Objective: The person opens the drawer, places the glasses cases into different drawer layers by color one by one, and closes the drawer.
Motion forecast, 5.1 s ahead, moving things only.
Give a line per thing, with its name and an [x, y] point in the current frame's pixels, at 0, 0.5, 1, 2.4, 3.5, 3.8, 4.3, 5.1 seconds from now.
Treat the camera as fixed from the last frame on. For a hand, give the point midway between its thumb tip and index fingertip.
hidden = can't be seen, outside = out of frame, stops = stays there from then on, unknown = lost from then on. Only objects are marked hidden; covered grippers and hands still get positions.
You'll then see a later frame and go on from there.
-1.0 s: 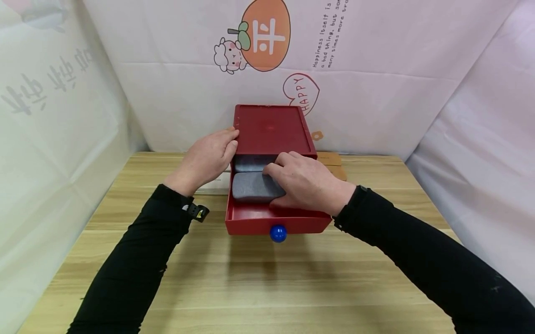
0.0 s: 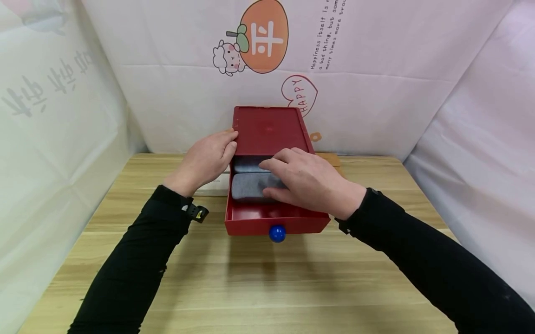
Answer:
gray glasses case with eyeglasses logo: [266, 186] [266, 186] [266, 186] [271, 186] [270, 175] stops
red drawer with blue knob: [276, 208] [276, 208] [276, 208] [276, 207] [276, 192] stops
right hand: [268, 181] [262, 208] [263, 235] [277, 237] [278, 214] [278, 210] stops

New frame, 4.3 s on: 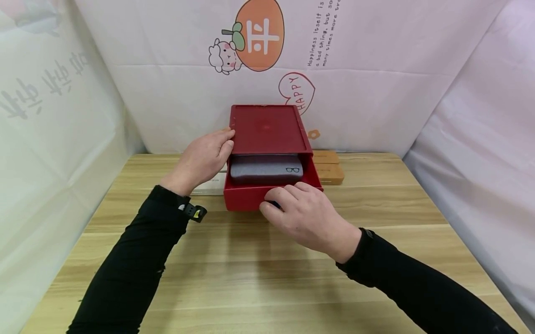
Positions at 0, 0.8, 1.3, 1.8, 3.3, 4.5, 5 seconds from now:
red drawer with blue knob: [272, 186] [271, 186] [273, 181] [270, 177] [269, 170] stops
right hand: [274, 206] [274, 205] [275, 198] [271, 192] [268, 175] [268, 169] [267, 168]

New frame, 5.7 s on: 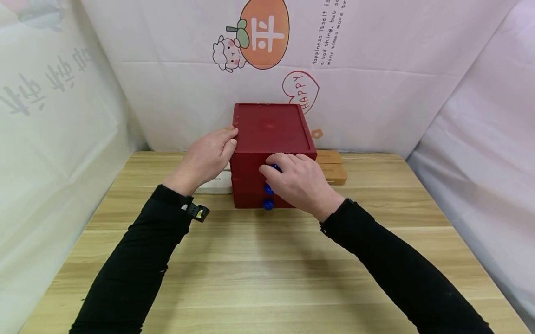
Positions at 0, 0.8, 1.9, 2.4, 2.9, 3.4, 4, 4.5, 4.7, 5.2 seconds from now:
red drawer with blue knob: [268, 186] [268, 186] [272, 188] [271, 191] [272, 192] [273, 195] [274, 199] [273, 202] [273, 204] [274, 207]
right hand: [269, 172] [268, 200] [273, 194] [274, 199] [275, 206] [276, 211] [277, 220] [276, 226] [276, 230] [276, 236]

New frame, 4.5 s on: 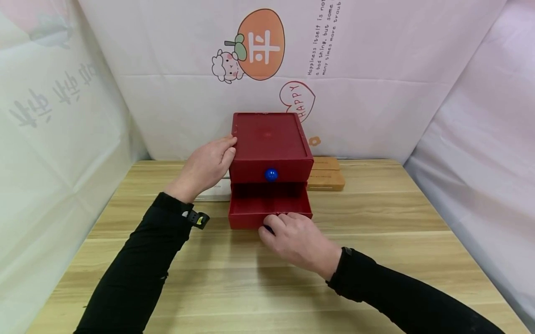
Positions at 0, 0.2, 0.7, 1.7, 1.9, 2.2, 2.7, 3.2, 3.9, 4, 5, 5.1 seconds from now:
red drawer with blue knob: [270, 207] [270, 209] [270, 212] [271, 218] stops
right hand: [273, 230] [273, 234] [273, 241] [275, 252] [275, 254] [275, 256] [275, 259] [275, 260] [271, 249] [272, 245] [306, 163] [307, 161]

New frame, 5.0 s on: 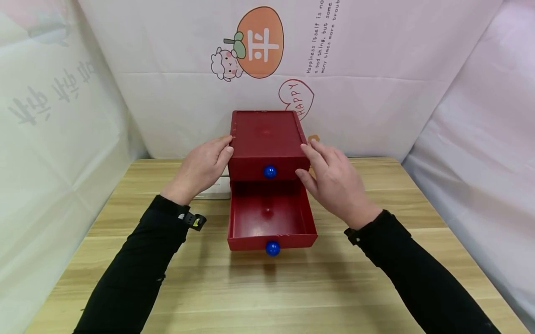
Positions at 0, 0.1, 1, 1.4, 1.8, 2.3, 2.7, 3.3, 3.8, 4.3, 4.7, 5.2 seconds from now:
white glasses case: [211, 189] [211, 189] [211, 189] [211, 189] [208, 185] [209, 185] [209, 186] [208, 191] [207, 195] [202, 198] [193, 189] [201, 188]
left hand: [239, 143] [238, 142] [213, 174] [211, 183] [212, 187] [212, 186] [211, 188] [208, 198] [208, 204] [198, 205] [188, 197] [191, 196]

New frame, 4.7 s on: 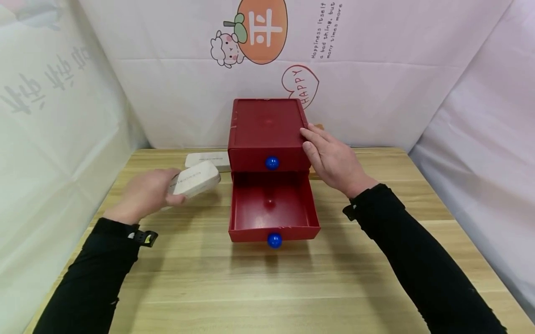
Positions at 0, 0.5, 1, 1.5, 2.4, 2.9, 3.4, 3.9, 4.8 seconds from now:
white glasses case: [191, 183] [195, 182] [212, 184] [247, 191] [271, 193] stops
left hand: [188, 189] [190, 189] [206, 192] [241, 198] [264, 199] [270, 196] stops

